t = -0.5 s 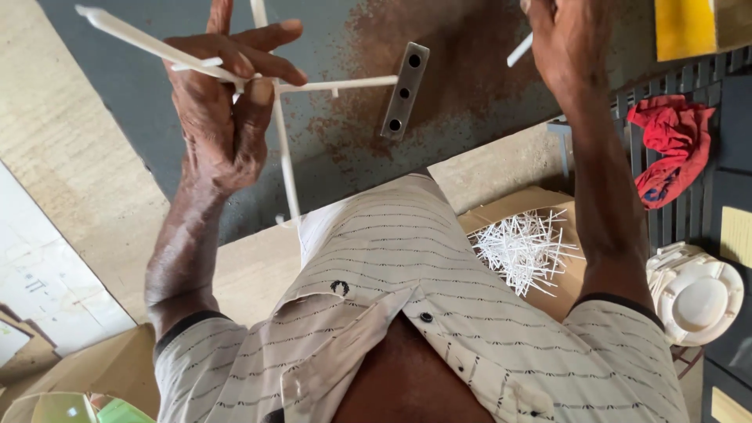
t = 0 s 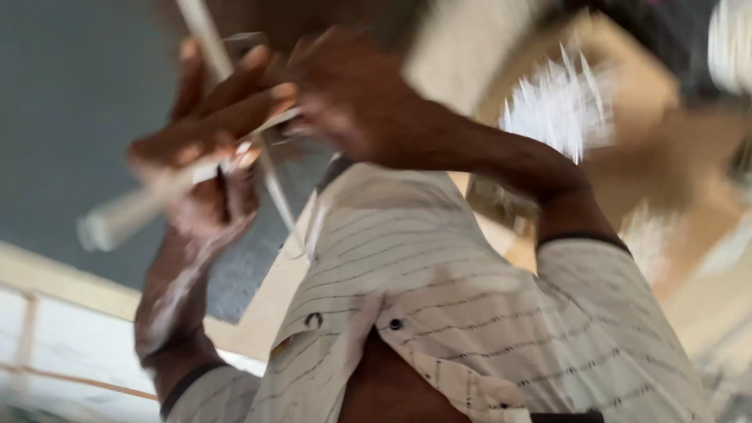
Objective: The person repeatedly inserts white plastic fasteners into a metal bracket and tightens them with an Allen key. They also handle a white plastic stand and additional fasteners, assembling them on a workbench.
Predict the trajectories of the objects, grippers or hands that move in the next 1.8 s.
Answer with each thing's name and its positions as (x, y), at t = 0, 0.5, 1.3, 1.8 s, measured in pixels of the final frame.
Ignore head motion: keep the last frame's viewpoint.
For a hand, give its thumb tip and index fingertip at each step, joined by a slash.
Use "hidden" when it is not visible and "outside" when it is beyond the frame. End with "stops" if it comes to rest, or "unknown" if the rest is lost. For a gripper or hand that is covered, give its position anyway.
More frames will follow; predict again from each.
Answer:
white branched plastic stand: (244, 135) (561, 123) hidden hidden
metal bracket with three holes: (287, 164) (287, 164) (304, 175) (318, 229)
small white plastic fastener: hidden hidden (364, 15) (378, 101)
left hand: (253, 126)/(244, 107) (296, 81)/(253, 18) (334, 149)/(299, 153) (333, 196)/(332, 175)
right hand: (248, 150)/(256, 103) (559, 141)/(607, 141) (372, 18)/outside (389, 103)/(376, 91)

